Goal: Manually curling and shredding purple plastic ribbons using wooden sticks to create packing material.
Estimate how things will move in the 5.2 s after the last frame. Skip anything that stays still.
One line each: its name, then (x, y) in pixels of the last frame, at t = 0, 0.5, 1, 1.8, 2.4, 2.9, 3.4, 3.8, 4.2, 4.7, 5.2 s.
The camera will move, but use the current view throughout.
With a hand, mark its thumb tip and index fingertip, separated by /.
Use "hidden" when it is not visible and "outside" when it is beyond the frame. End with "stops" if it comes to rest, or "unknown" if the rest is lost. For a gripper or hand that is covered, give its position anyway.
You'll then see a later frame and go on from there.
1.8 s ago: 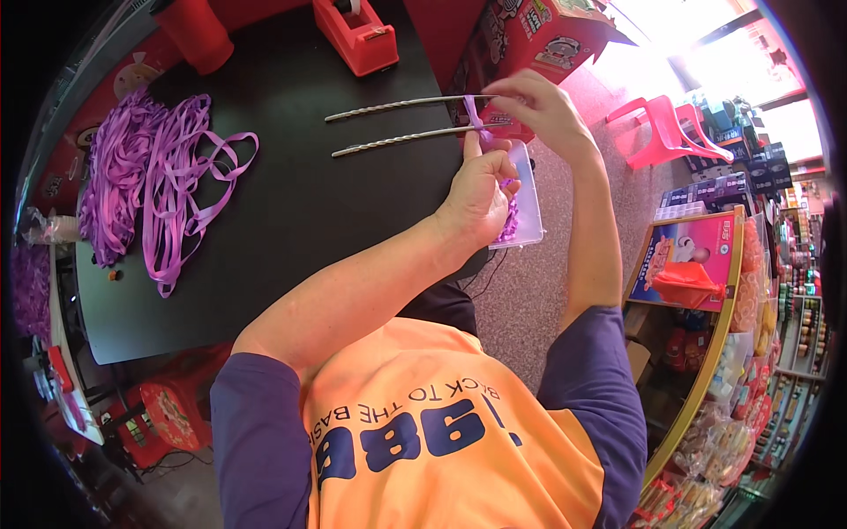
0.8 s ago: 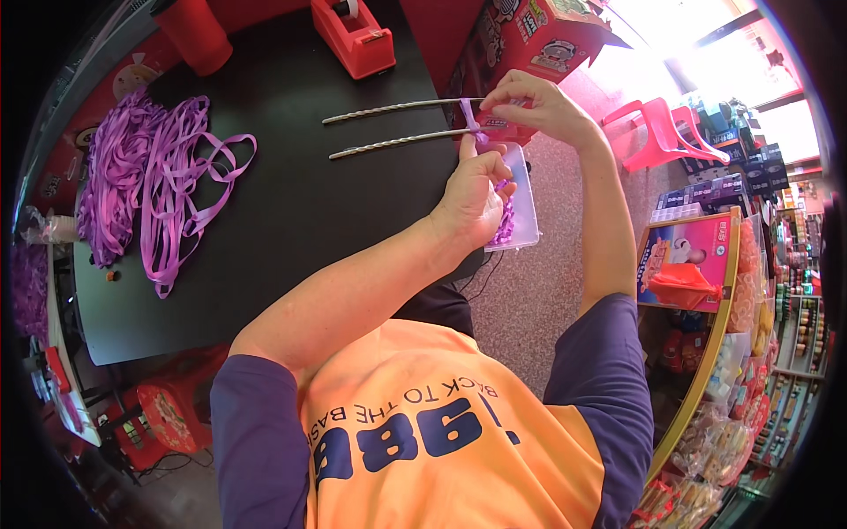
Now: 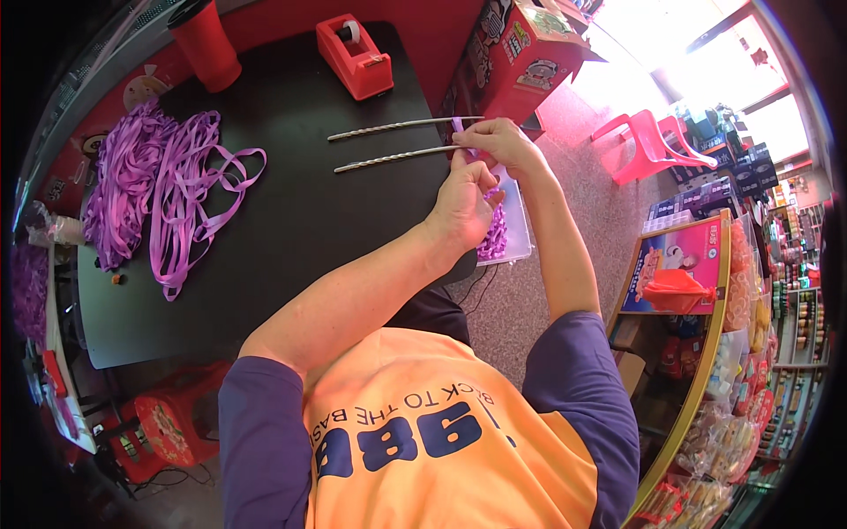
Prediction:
purple ribbon: (459, 131) (458, 139) (479, 138) hidden hidden hidden hidden hidden hidden hidden hidden
purple ribbon: hidden hidden hidden hidden hidden hidden (211, 225) (445, 184) (527, 169) (532, 276) (555, 280)
purple ribbon: hidden hidden hidden hidden hidden hidden hidden (287, 201) (335, 182) (313, 258) (309, 280)
left hand: (492, 179)/(485, 139) (487, 211)/(508, 194) unknown
right hand: (457, 138)/(459, 146) (472, 104)/(461, 110) (474, 123)/(464, 124) (511, 176)/(516, 171) (569, 94)/(564, 81) (203, 205)/(200, 200) (214, 224)/(206, 213) (554, 81)/(581, 89) (690, 150)/(683, 150) (640, 288)/(636, 270) (629, 263)/(625, 244)

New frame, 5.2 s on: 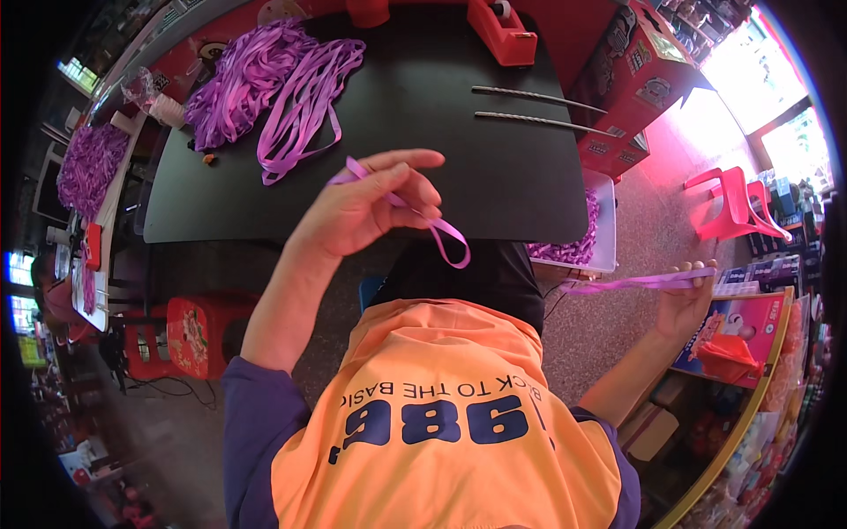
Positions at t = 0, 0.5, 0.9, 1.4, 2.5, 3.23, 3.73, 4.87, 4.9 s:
purple ribbon: (642, 282) (623, 280) (586, 264) (616, 141) (563, 133) (551, 156) (547, 161) stops
purple ribbon: (417, 212) (366, 72) (375, 81) (379, 101) stops
left hand: (398, 166)/(431, 157) (370, 30)/(371, 48) (333, 90)/(333, 79) (568, 89)/(571, 84) (572, 110)/(568, 107) stops
right hand: (710, 278)/(710, 259) (644, 254)/(644, 245) (626, 245)/(624, 238) (623, 120)/(621, 115) (567, 129)/(560, 124) (545, 197)/(547, 194) (556, 204)/(551, 196) (537, 223)/(538, 221) (537, 225)/(537, 221)

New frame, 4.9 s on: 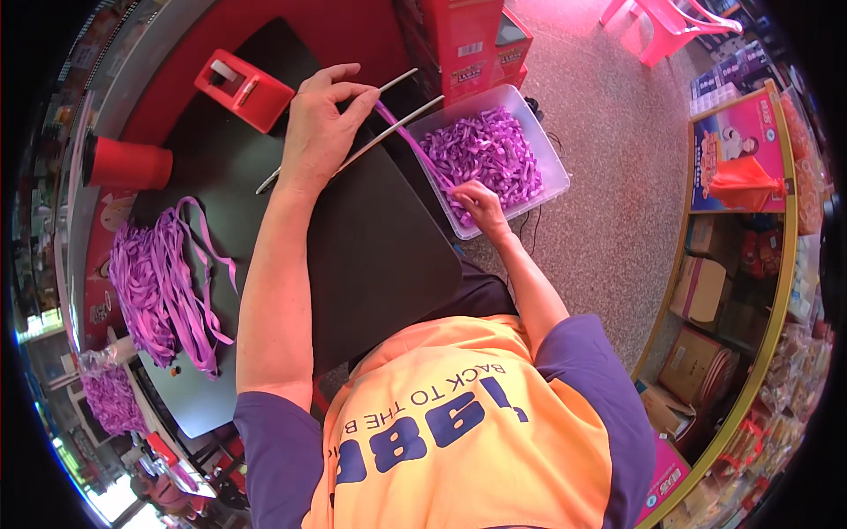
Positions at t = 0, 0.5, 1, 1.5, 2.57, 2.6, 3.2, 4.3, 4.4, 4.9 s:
purple ribbon: (418, 151) (444, 172) (473, 204) (342, 31) (405, 113) (413, 116) (434, 149) (400, 86) (417, 97) (407, 105)
left hand: (372, 95)/(371, 86) (383, 88)/(379, 83) (385, 82)/(383, 80) (383, 104)/(387, 93) (368, 110)/(376, 93) (371, 110)/(380, 93) (375, 101)/(382, 86) (378, 104)/(377, 94) (380, 103)/(378, 94) (377, 102)/(383, 89)
right hand: (459, 197)/(457, 192) (497, 249)/(498, 238) (554, 353)/(552, 322) unknown

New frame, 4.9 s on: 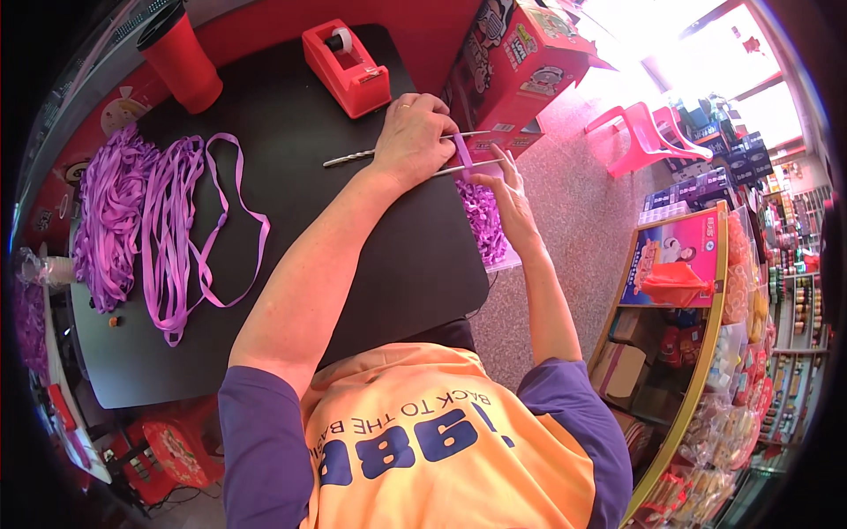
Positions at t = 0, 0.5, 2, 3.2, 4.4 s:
left hand: (446, 140)/(452, 132) (445, 136)/(450, 125) (467, 153)/(487, 144) (472, 150)/(496, 147) (496, 155)/(484, 154)
right hand: (497, 178)/(472, 177) (509, 162)/(491, 155) (375, 40)/(381, 54) (391, 72)/(396, 82) (507, 138)/(504, 162)

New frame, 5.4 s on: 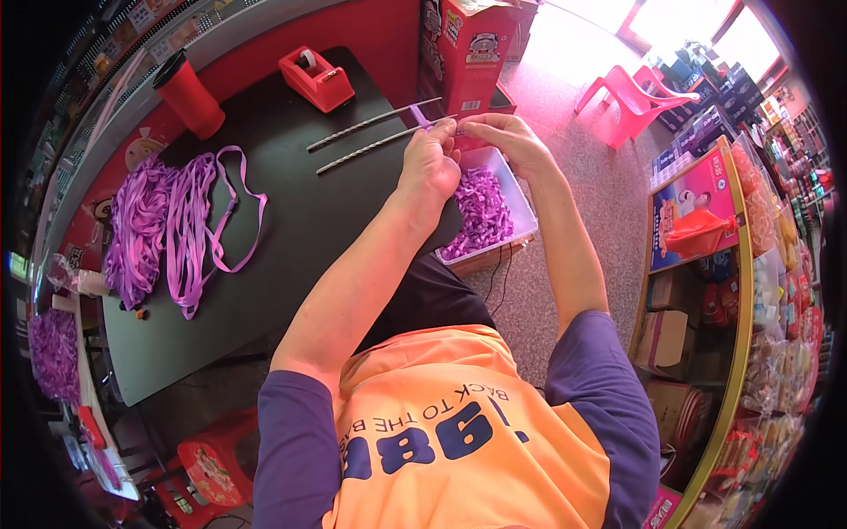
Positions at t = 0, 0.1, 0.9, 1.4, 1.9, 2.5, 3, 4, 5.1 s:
left hand: (450, 119)/(443, 119) (450, 119)/(443, 119) (466, 127)/(444, 114) (467, 128)/(446, 112) (465, 135)/(445, 122) (460, 138)/(444, 122) (461, 136)/(447, 122) (461, 137)/(448, 122) (470, 144)/(440, 122)
right hand: (471, 122)/(462, 126) (471, 126)/(464, 126) (424, 109)/(433, 114) (426, 114)/(441, 111) (432, 115)/(409, 123) (449, 122)/(416, 112) (428, 112)/(426, 120) (445, 106)/(444, 114) (437, 96)/(445, 99)

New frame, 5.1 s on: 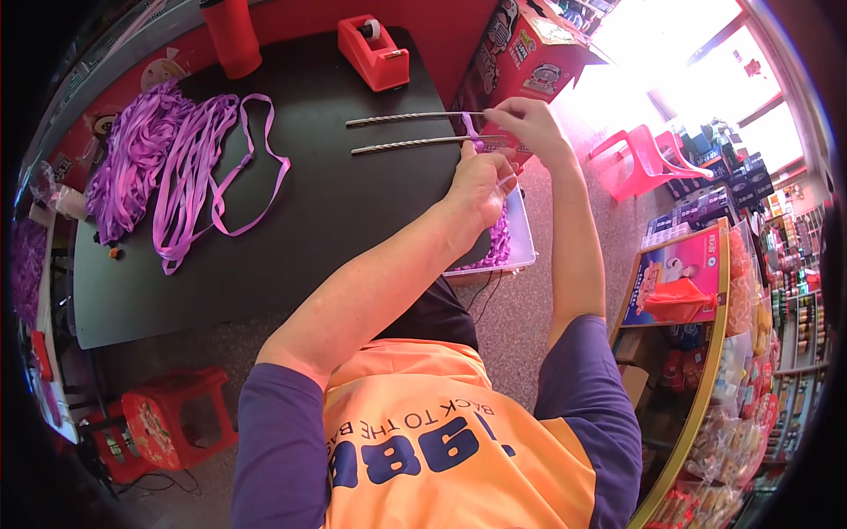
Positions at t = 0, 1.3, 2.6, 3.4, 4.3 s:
purple ribbon: (254, 164) (254, 164) (254, 164) (261, 170) (576, 200)
left hand: (512, 170)/(482, 137) (508, 170)/(498, 136) (459, 188)/(454, 124) (491, 188)/(490, 159) (473, 215)/(440, 210)
right hand: (490, 112)/(495, 116) (475, 122)/(471, 139) (501, 233)/(510, 234) (251, 162)/(239, 155) (622, 165)/(616, 156)

